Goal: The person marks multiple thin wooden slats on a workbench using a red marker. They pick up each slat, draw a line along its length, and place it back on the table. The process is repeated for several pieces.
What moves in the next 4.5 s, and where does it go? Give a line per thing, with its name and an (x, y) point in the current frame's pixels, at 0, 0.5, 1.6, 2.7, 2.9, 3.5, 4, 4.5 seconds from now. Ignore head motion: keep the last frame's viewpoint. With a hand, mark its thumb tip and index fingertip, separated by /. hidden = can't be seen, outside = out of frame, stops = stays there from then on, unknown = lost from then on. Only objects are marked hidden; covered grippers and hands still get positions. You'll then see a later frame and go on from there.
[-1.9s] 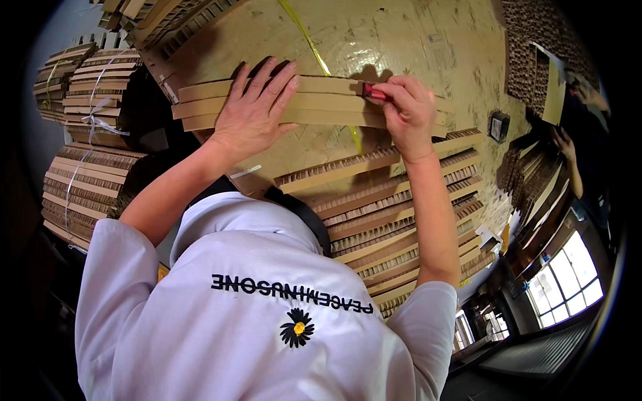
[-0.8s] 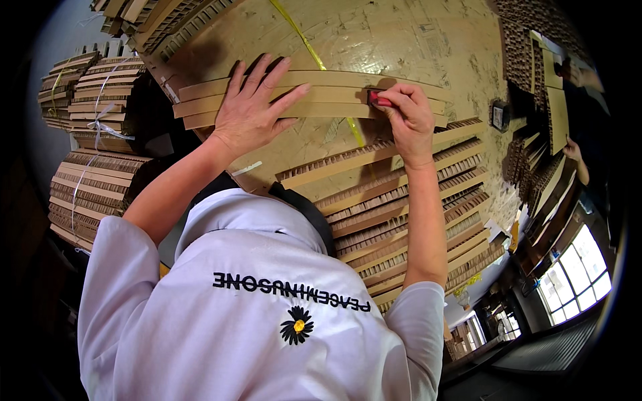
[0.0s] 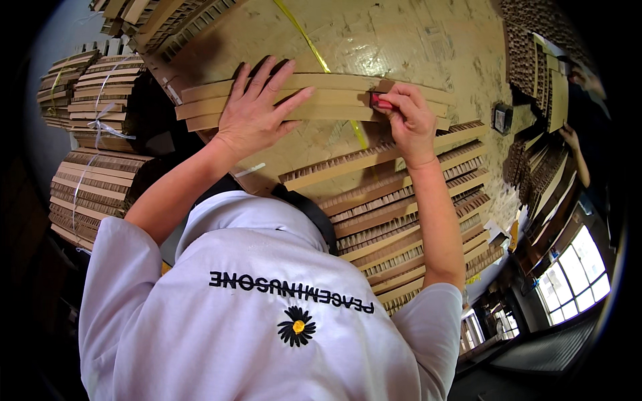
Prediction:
small red stamp: (380, 101) (414, 103) (385, 118) (476, 196) (461, 183) (354, 110) (348, 107) (346, 109)
honeycomb cardboard strip: (383, 155) (383, 155) (383, 155) (383, 155) (383, 155) (301, 98) stops
right hand: (379, 103)/(384, 97) (412, 112)/(419, 104) (385, 121)/(388, 114) (482, 203)/(479, 197) (467, 188)/(468, 185) (355, 115)/(358, 107) (349, 112)/(351, 105) (346, 113)/(348, 109)

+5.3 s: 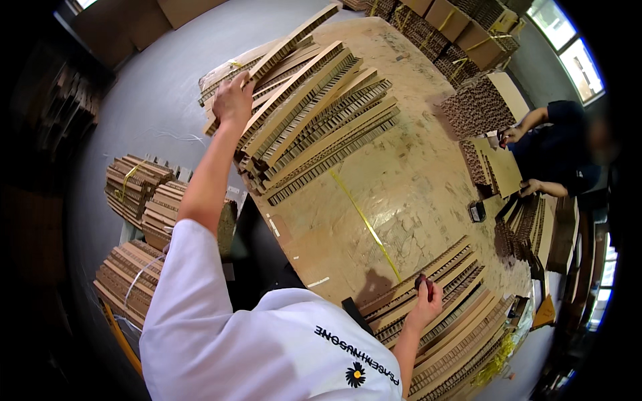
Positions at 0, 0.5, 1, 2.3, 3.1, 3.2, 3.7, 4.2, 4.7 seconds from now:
small red stamp: (423, 284) (447, 317) (454, 305) (394, 219) (388, 219) (388, 219) (390, 220) (423, 216) (416, 253)
honeycomb cardboard strip: hidden (415, 275) (412, 268) (356, 225) (353, 228) (353, 228) (348, 230) (321, 132) (289, 84)
left hand: (252, 82)/(245, 75) (382, 282)/(385, 247) (375, 304)/(390, 270) (316, 243)/(322, 226) (323, 243)/(325, 229) (323, 243)/(325, 229) (325, 248)/(324, 230) (281, 165)/(283, 157) (267, 97)/(267, 94)
right hand: (422, 283)/(424, 284) (452, 320)/(453, 316) (459, 306)/(457, 302) (394, 223)/(395, 217) (389, 222)/(389, 215) (389, 222)/(388, 216) (390, 223)/(389, 219) (421, 220)/(425, 217) (414, 256)/(419, 254)

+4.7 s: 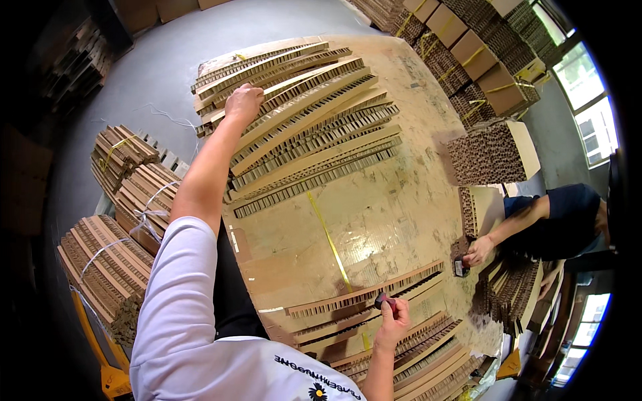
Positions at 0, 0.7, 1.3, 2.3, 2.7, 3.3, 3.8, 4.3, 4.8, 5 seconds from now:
small red stamp: (384, 301) (405, 293) (406, 292) (397, 269) (382, 258) (379, 258) (380, 258) (413, 260) (384, 270) (381, 269)
honeycomb cardboard strip: (366, 293) (366, 293) (349, 262) (348, 254) stops
honeycomb cardboard strip: (371, 313) (371, 313) (351, 275) (353, 277) (353, 277) (353, 277) (353, 277) (349, 269) (343, 267) (343, 267)
honeycomb cardboard strip: (373, 326) (373, 326) (355, 285) (359, 296) stops
left hand: (260, 97)/(261, 94) (308, 157)/(320, 130) (299, 280)/(326, 265) (317, 261)/(324, 253) (320, 262)/(326, 254) (320, 261)/(327, 254) (332, 279)/(338, 251) (318, 279)/(327, 265) (323, 272)/(326, 258) (322, 273)/(326, 257)
right hand: (381, 304)/(386, 302) (401, 294)/(406, 293) (404, 293)/(407, 291) (394, 272)/(398, 266) (382, 260)/(383, 254) (380, 260)/(383, 255) (378, 260)/(381, 256) (412, 265)/(416, 259) (383, 273)/(386, 267) (382, 272)/(384, 267)

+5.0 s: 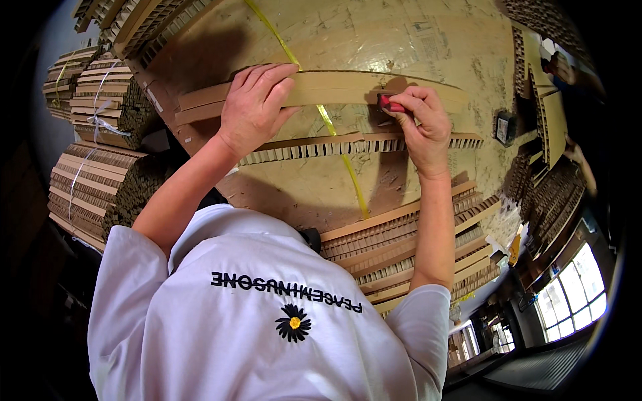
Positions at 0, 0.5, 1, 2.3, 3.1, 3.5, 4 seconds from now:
small red stamp: (389, 102) (386, 100) (385, 99) (394, 123) (386, 118) stops
honeycomb cardboard strip: (323, 79) (323, 79) (323, 79) (323, 79) (323, 79) (323, 79) (309, 84)
honeycomb cardboard strip: (323, 96) (322, 97) (320, 96) (320, 96) (320, 96) (320, 96) (311, 100)
honeycomb cardboard strip: (351, 144) (351, 144) (351, 144) (323, 117) (320, 116) (324, 115) (311, 118)
left hand: (292, 107)/(290, 83) (292, 107)/(290, 82) (310, 147)/(310, 124) (283, 127)/(283, 79) (280, 130)/(283, 80) (280, 127)/(283, 72) (276, 131)/(290, 79)
right hand: (391, 107)/(393, 98) (387, 106)/(391, 96) (388, 103)/(391, 96) (392, 129)/(397, 119) (384, 123)/(389, 116) stops

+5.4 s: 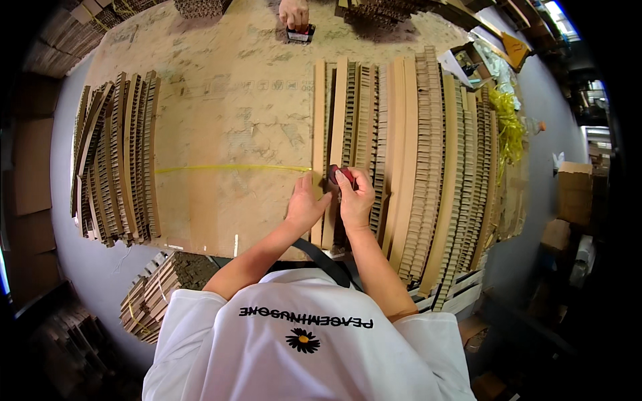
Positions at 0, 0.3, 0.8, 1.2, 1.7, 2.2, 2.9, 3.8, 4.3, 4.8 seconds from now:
small red stamp: (339, 175) (290, 169) (325, 163) (339, 160) (263, 158) (289, 143) (280, 161) (260, 143) (261, 69) (318, 22)
honeycomb cardboard strip: (319, 150) (274, 152) (244, 149) (244, 149) (224, 144) (204, 177) (204, 177) (207, 155) (226, 158) (219, 168)
honeycomb cardboard strip: (338, 145) (287, 147) (254, 149) (254, 149) (254, 149) (254, 149) (254, 149) (212, 154) (227, 161) (221, 170)
honeycomb cardboard strip: hidden hidden (284, 155) (284, 155) (284, 155) (284, 155) (228, 172) (226, 151) (235, 163) (227, 173)
honeycomb cardboard strip: hidden hidden (307, 157) (307, 157) (307, 157) (246, 154) (246, 171) (236, 153) (244, 166) (235, 176)
honeycomb cardboard strip: hidden hidden hidden hidden hidden (272, 150) (272, 150) (272, 150) (271, 169) (243, 179)
honeycomb cardboard strip: hidden hidden hidden hidden hidden (280, 154) (280, 154) (280, 154) (275, 172) (253, 183)
left hand: (330, 196)/(307, 172) (273, 191)/(264, 174) (314, 293)/(321, 282) (254, 258)/(255, 257) (227, 192)/(218, 189) (249, 231)/(246, 231) (250, 242)/(249, 246) (227, 165)/(213, 159) (276, 185)/(232, 168) (253, 213)/(213, 186)
right hand: (338, 173)/(342, 173) (291, 169)/(291, 166) (322, 163)/(324, 160) (341, 159)/(343, 157) (264, 156)/(265, 152) (292, 139)/(291, 138) (281, 157)/(283, 155) (259, 138)/(261, 136) (259, 66)/(260, 64) (312, 21)/(318, 19)

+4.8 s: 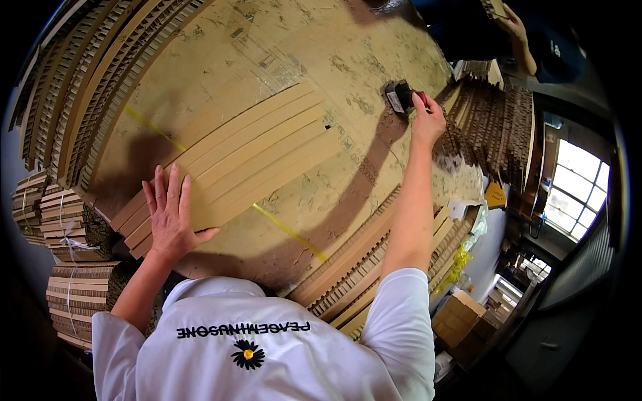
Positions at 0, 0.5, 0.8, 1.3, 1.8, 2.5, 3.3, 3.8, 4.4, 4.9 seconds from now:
small red stamp: (417, 99) (404, 94) (419, 77) (240, 132) (237, 134) (235, 132) (266, 132) (256, 139) stops
honeycomb cardboard strip: (211, 140) (211, 140) (211, 140) (211, 140) (211, 140) (211, 140) (207, 156) (204, 156) (198, 156) (198, 156)
honeycomb cardboard strip: (217, 152) (217, 152) (217, 152) (217, 152) (217, 152) (217, 152) (217, 152) (217, 152) (217, 152) (212, 168)
left hand: (209, 228)/(186, 178) (211, 233)/(189, 183) (218, 230)/(194, 179) (223, 240)/(200, 183) (222, 243)/(201, 185) (214, 225)/(192, 180) (193, 157)/(189, 151) (195, 156)/(191, 150) (196, 173)/(187, 148) (195, 184)/(185, 151)
right hand: (416, 95)/(420, 96) (398, 91)/(405, 90) (423, 76)/(421, 72) (242, 137)/(240, 127) (238, 138)/(236, 127) (239, 135)/(234, 126) (269, 141)/(264, 126) (259, 145)/(253, 134) (258, 144)/(250, 133) (256, 139)/(249, 133)

